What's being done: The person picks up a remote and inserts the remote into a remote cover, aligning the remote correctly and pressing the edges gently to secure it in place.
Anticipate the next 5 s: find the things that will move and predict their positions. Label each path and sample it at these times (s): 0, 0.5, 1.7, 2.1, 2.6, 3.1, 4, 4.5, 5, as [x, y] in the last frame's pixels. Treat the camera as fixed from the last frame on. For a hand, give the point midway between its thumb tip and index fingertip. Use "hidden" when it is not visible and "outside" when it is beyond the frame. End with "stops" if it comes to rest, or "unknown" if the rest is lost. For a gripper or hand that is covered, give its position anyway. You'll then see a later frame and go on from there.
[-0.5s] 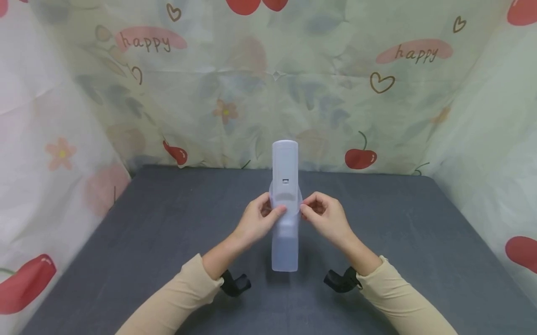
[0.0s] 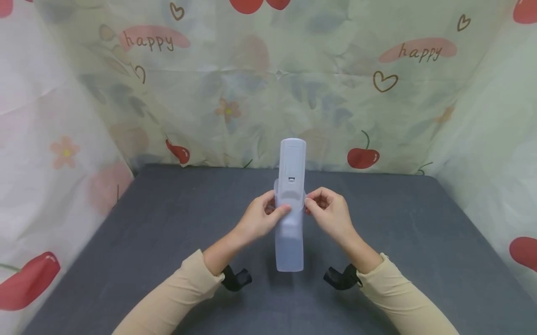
white remote control: [290, 186] [291, 185] [301, 190] [299, 187] [294, 190] [293, 192] [288, 188] stops
left hand: [288, 201] [290, 201] [285, 205] [282, 210] [279, 208] [277, 208] [287, 207] stops
right hand: [304, 199] [305, 198] [306, 187] [305, 183] [301, 186] [298, 188] [304, 190] [301, 207] [304, 201]

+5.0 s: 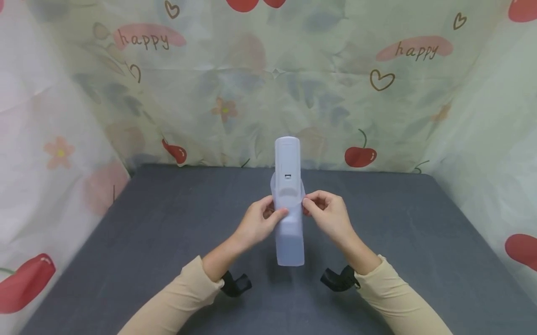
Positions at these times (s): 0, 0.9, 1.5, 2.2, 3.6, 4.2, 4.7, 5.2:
white remote control: [289, 185] [290, 190] [292, 193] [298, 197] [294, 202] [288, 198] [285, 195] [288, 193]
translucent silicone remote cover: [289, 225] [291, 228] [290, 230] [294, 231] [286, 236] [286, 234] [287, 229] [288, 228]
right hand: [301, 200] [301, 199] [302, 190] [304, 186] [299, 191] [303, 188] [298, 208] [300, 200]

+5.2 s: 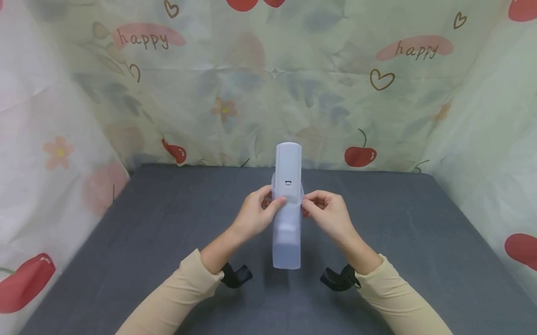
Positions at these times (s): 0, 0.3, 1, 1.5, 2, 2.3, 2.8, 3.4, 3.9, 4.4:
white remote control: [288, 193] [289, 195] [288, 198] [293, 203] [300, 199] [301, 194] [298, 197] [298, 199] [295, 197] [285, 194]
left hand: [284, 195] [285, 199] [283, 202] [288, 207] [284, 205] [283, 209] [282, 206] [282, 204] [287, 204] [283, 201]
right hand: [300, 200] [300, 200] [300, 199] [301, 186] [307, 181] [309, 177] [306, 181] [305, 183] [302, 180] [301, 196]

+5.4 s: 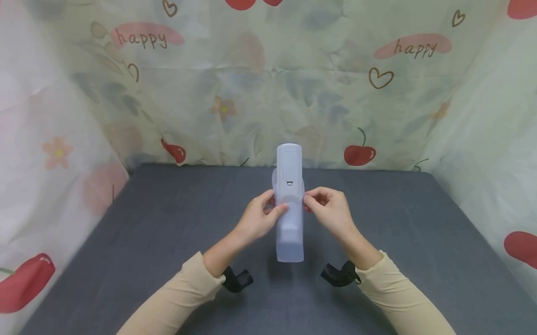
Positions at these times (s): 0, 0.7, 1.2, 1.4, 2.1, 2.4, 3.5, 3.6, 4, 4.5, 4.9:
white remote control: [289, 193] [288, 191] [298, 183] [291, 221] [286, 226] [285, 223] [286, 226] [286, 226] [282, 226] [281, 225] [282, 222]
translucent silicone remote cover: [289, 222] [289, 220] [287, 200] [289, 202] [284, 206] [283, 204] [286, 209] [286, 209] [282, 211] [283, 211] [282, 206]
left hand: [286, 199] [286, 197] [272, 194] [274, 198] [277, 196] [278, 196] [283, 199] [282, 199] [279, 199] [279, 198] [279, 194]
right hand: [302, 197] [296, 196] [298, 199] [299, 206] [295, 210] [299, 199] [297, 198] [297, 199] [297, 204] [298, 207] [290, 202]

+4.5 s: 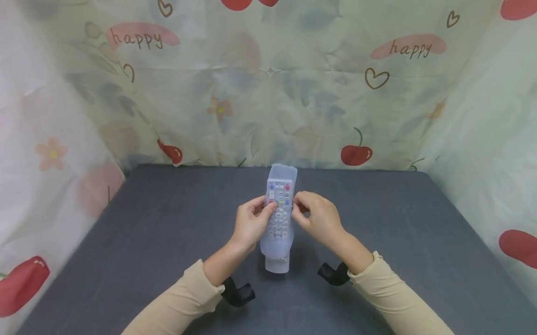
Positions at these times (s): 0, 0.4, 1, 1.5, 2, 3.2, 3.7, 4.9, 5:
right hand: [295, 208] [287, 202] [291, 201] [290, 203] [290, 200] [288, 201] [294, 196] [296, 201] [296, 202]

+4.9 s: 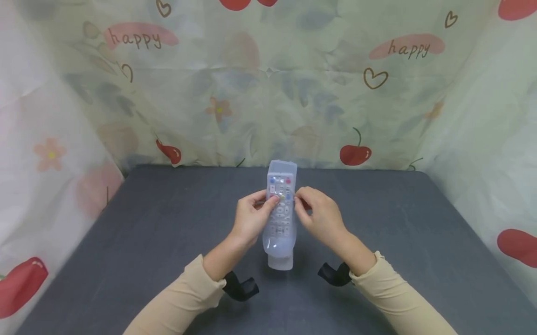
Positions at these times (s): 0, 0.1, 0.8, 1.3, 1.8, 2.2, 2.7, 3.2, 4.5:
right hand: [296, 201] [295, 202] [284, 204] [288, 201] [287, 203] [288, 201] [289, 200] [284, 204] [293, 199]

